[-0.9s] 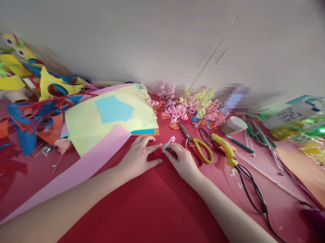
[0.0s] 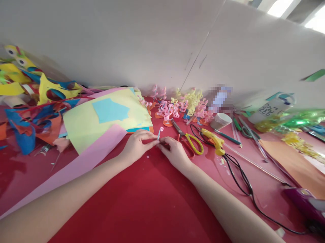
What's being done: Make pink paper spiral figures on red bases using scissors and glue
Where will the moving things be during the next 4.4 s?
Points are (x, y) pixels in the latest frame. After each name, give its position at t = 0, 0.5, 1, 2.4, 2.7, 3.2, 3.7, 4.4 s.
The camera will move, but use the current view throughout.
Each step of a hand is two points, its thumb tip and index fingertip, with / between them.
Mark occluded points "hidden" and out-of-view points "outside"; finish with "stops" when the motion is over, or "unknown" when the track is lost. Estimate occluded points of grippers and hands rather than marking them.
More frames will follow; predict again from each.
scissors with red and yellow handles: (185, 138) (183, 137) (192, 141) (196, 147) stops
pink spiral figure on orange-red base: hidden (187, 118) (187, 118) (182, 114) (182, 116) (188, 118) (196, 120) (190, 120)
right hand: (159, 145)/(156, 145) (185, 143)/(187, 135) (195, 148)/(192, 144) (181, 119)/(181, 118) (180, 122)/(177, 121) (191, 124)/(188, 123) (198, 127)/(195, 115) (194, 125)/(193, 125)

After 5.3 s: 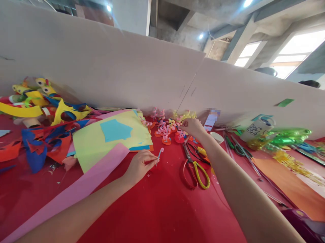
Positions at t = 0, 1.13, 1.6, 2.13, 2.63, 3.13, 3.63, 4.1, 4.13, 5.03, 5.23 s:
right hand: (180, 127)/(183, 126) (206, 146)/(206, 170) unknown

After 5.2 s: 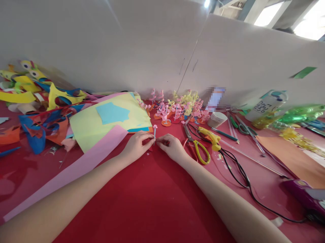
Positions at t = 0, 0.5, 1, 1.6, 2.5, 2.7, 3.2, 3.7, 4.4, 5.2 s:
left hand: (154, 140)/(155, 140) (152, 135)/(154, 138) (152, 147)/(152, 138) (154, 150)/(155, 141) stops
right hand: (159, 143)/(155, 142) (160, 143)/(155, 141) (158, 141)/(156, 137) (155, 142)/(154, 142) (155, 142)/(154, 142) (155, 142)/(155, 143) (155, 142)/(155, 142) (155, 142)/(155, 143) (155, 142)/(155, 142) (165, 139)/(165, 138)

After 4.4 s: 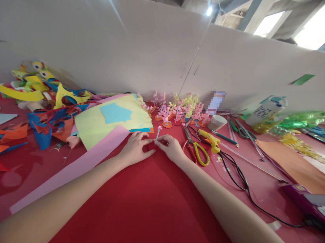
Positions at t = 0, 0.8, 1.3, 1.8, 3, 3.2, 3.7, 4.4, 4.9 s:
long pink paper strip: (82, 167) (82, 167) (82, 167) (82, 167) (105, 182) (109, 177) (113, 174) stops
left hand: (154, 150)/(154, 142) (155, 150)/(155, 140) (156, 152)/(153, 137) (122, 118)/(120, 124) (141, 190)/(143, 184) (137, 184)/(139, 190) (135, 177)/(137, 177) (134, 180)/(146, 184) (135, 181)/(148, 183)
right hand: (156, 143)/(155, 143) (166, 140)/(166, 139) (190, 130)/(186, 136) unknown

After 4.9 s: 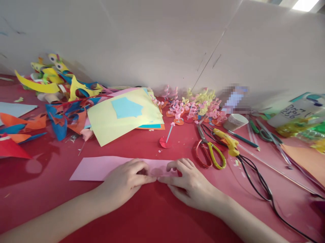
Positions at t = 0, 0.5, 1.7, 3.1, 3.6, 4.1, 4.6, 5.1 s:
long pink paper strip: (125, 169) (126, 169) (132, 176) (132, 177) (139, 177) (149, 180) (149, 180) (153, 180)
left hand: (146, 177)/(159, 181) (145, 177)/(157, 182) (134, 184)/(134, 189) (126, 183)/(130, 188) (132, 188)/(138, 197) (139, 190)/(142, 198) (129, 186)/(127, 194) (130, 186)/(124, 193)
right hand: (173, 182)/(159, 180) (183, 186)/(178, 186) (164, 187)/(164, 187) (167, 187)/(154, 188) (172, 190)/(154, 191) (167, 195)/(152, 192) (166, 193)/(151, 192) (151, 204)/(137, 192)

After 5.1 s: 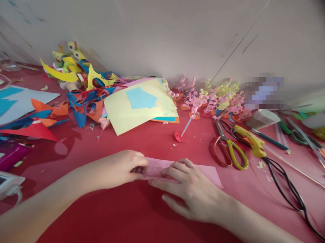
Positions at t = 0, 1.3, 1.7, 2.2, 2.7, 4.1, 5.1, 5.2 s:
long pink paper strip: (169, 171) (184, 171) (183, 170) (183, 171) (183, 171) (156, 146) (181, 174) (183, 175)
left hand: (145, 175)/(140, 180) (145, 172)/(145, 172) (144, 173)/(141, 175) (139, 171)/(138, 174) (141, 170)/(136, 168) (119, 131)/(161, 142) (183, 166)/(172, 175) (182, 167)/(171, 177)
right hand: (166, 193)/(152, 180) (169, 184)/(160, 181) (163, 187)/(153, 177) (158, 194)/(148, 176) (156, 193)/(147, 176) (178, 167)/(177, 167) (196, 136)/(195, 140) (199, 135)/(198, 143)

